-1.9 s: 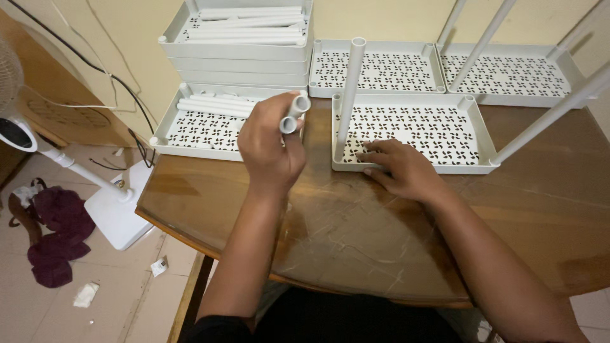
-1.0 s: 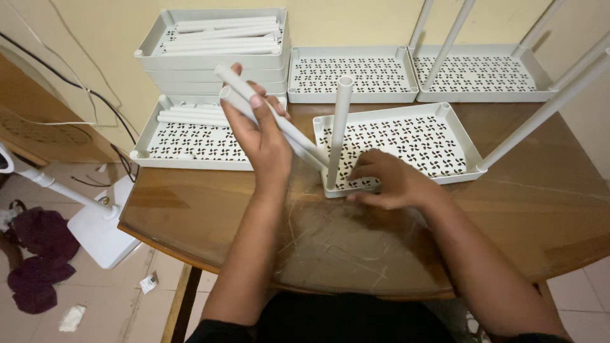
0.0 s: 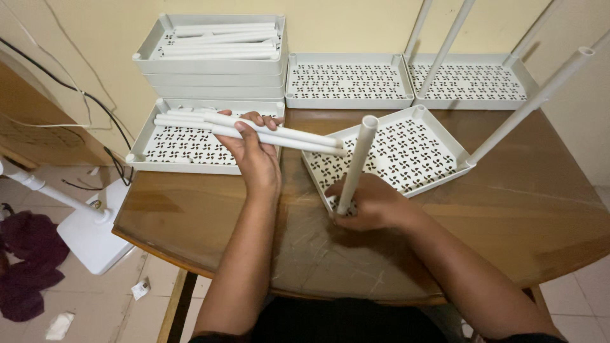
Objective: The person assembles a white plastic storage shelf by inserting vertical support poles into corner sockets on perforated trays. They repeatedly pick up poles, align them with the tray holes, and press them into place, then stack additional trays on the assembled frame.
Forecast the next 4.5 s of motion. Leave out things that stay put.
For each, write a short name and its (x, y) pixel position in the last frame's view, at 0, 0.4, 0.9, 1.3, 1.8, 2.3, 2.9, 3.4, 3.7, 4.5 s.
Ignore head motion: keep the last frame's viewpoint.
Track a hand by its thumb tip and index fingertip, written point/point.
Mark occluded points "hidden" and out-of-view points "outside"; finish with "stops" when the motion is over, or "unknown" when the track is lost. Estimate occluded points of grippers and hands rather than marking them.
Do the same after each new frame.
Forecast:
white perforated tray with upright poles: (389, 160) (376, 170) (379, 173) (371, 178) (361, 176) (394, 171) (404, 184) (389, 185) (379, 182) (367, 160)
white plastic pole: (277, 140) (283, 144) (278, 143) (280, 144) (281, 145) (287, 144) (290, 144) (294, 145) stops
white plastic pole: (274, 130) (278, 133) (274, 133) (275, 133) (278, 134) (285, 134) (286, 133) (291, 134) stops
left hand: (238, 122)/(230, 111) (242, 122)/(236, 109) (239, 123)/(232, 113) (241, 123)/(235, 111) (244, 124)/(237, 111) (252, 121)/(245, 110) (249, 121)/(243, 108) (255, 121)/(250, 108) (260, 122)/(253, 108) (273, 125)/(259, 108)
right hand: (336, 221)/(331, 199) (357, 246)/(340, 213) (400, 218)/(389, 234) (408, 238)/(408, 240) (462, 220)/(450, 221) (502, 146)/(493, 176) (558, 121)/(543, 153) (493, 74)/(484, 99) (463, 90)/(488, 84) (348, 180)/(351, 163)

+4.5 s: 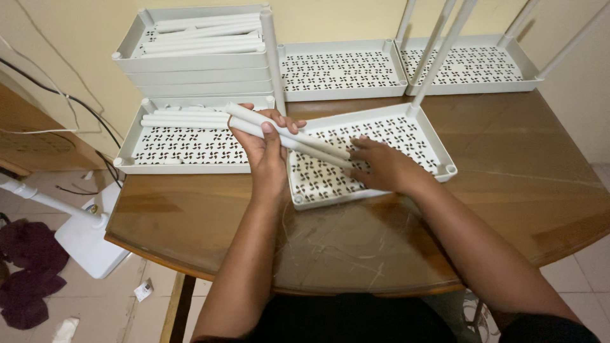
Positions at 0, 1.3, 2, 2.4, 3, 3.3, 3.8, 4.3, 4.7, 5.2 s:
white perforated tray with upright poles: (367, 154) (358, 133) (354, 132) stops
white plastic pole: (291, 145) (329, 158) (404, 83) (399, 82) (390, 94) (326, 99) (257, 85) (271, 87) (268, 104) (273, 99)
white plastic pole: (289, 132) (345, 148) (413, 89) (404, 92) (402, 94) (406, 97) (401, 99) (398, 100) (393, 103) (388, 104)
left hand: (268, 122)/(252, 104) (352, 157)/(350, 135) (326, 172)/(341, 153) (322, 172)/(337, 155) (349, 149)/(350, 126) (311, 134)/(313, 121) (272, 115)/(283, 117) (280, 116)/(285, 107) (289, 111)/(286, 134) (292, 113)/(291, 128)
right hand: (348, 175)/(350, 157) (334, 162)/(335, 151) (371, 119)/(363, 120) (369, 121)/(362, 122) (357, 136)/(350, 133) (361, 136)/(363, 118) (361, 138)/(365, 130) (359, 141)/(363, 135) (357, 143)/(360, 136) (356, 144)/(358, 139)

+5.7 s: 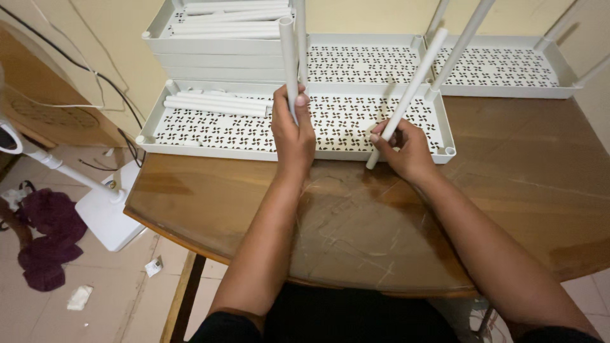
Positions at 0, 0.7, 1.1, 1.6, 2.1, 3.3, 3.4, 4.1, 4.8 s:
left hand: (301, 97)/(302, 93) (309, 90)/(308, 112) (306, 93)/(309, 105) (303, 94)/(302, 98) (308, 87)/(308, 116) (310, 79)/(311, 103) (309, 76)/(308, 108) (306, 87)/(304, 108) (307, 99)/(283, 83)

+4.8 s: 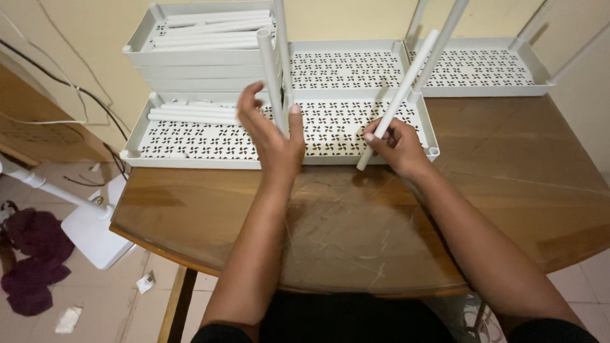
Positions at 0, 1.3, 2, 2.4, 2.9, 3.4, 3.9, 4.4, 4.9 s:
white plastic pole: (275, 93) (291, 89) stops
white plastic pole: (398, 100) (486, 86) (493, 85) (491, 87) (491, 90) (491, 85) (490, 87) (484, 90) (484, 91)
left hand: (291, 106)/(267, 91) (367, 160)/(377, 150) stops
right hand: (366, 137)/(366, 135) (451, 92)/(460, 120) (447, 100)/(460, 121) (451, 98)/(450, 107) (451, 96)/(453, 122) (448, 99)/(461, 121) (451, 98)/(449, 114) (446, 95)/(446, 120) (444, 101)/(453, 125)

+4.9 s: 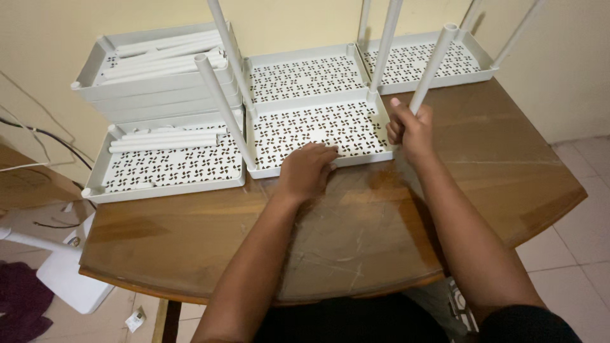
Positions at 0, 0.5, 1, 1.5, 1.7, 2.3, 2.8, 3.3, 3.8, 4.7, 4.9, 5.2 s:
white perforated tray with upright poles: (319, 131) (319, 131) (319, 131) (330, 137) (338, 139) (388, 134) (411, 126) (436, 121) (451, 115) stops
white plastic pole: (227, 113) (227, 113) (227, 113) (227, 113) (227, 113) (314, 104) (357, 104) (403, 101) (426, 91) stops
white plastic pole: (422, 90) (419, 86) (425, 91) (425, 91) (425, 91) (529, 96) (561, 79) (568, 88) (588, 80) (529, 102) stops
left hand: (334, 166)/(337, 153) (333, 171)/(336, 152) (321, 172)/(319, 147) (324, 178)/(327, 163) (330, 182)/(335, 165) (355, 187)/(363, 175) (334, 165)/(330, 180) (333, 170)/(327, 182) (330, 170)/(328, 183) (329, 172)/(328, 184) (329, 175)/(327, 182) (325, 175)/(322, 176)
right hand: (396, 100)/(408, 122) (399, 102)/(402, 111) (364, 131)/(369, 136) (334, 178)/(322, 157) (338, 183)/(322, 143) (358, 178)/(357, 152) (376, 170)/(366, 155) (368, 168)/(379, 155) (388, 154)/(392, 139) (443, 98)/(463, 102) (403, 132)/(417, 145) (333, 168)/(347, 170)

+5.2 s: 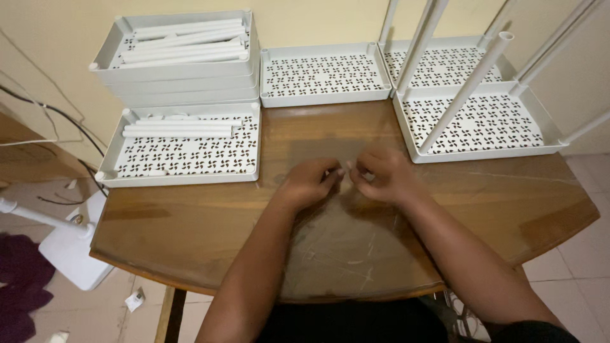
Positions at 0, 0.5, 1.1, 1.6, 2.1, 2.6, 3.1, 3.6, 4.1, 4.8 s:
white perforated tray: (324, 74) (324, 74) (326, 75) (330, 86) (332, 115) (332, 136) stops
left hand: (342, 173)/(338, 175) (338, 173)/(334, 174) (332, 172)/(328, 175) (332, 169)/(327, 168) (274, 137)/(265, 133) (273, 139)/(258, 144) (262, 133)/(258, 137) (225, 144)/(223, 145) (238, 146)/(233, 158) (309, 159)/(294, 152)
right hand: (352, 167)/(366, 171) (343, 174)/(352, 174) (327, 117)/(332, 85) (329, 131)/(330, 107) (331, 162)/(337, 144) (324, 174)/(334, 164) (314, 172)/(324, 164) (310, 167)/(325, 169) (314, 170)/(325, 171) (312, 174)/(312, 159)

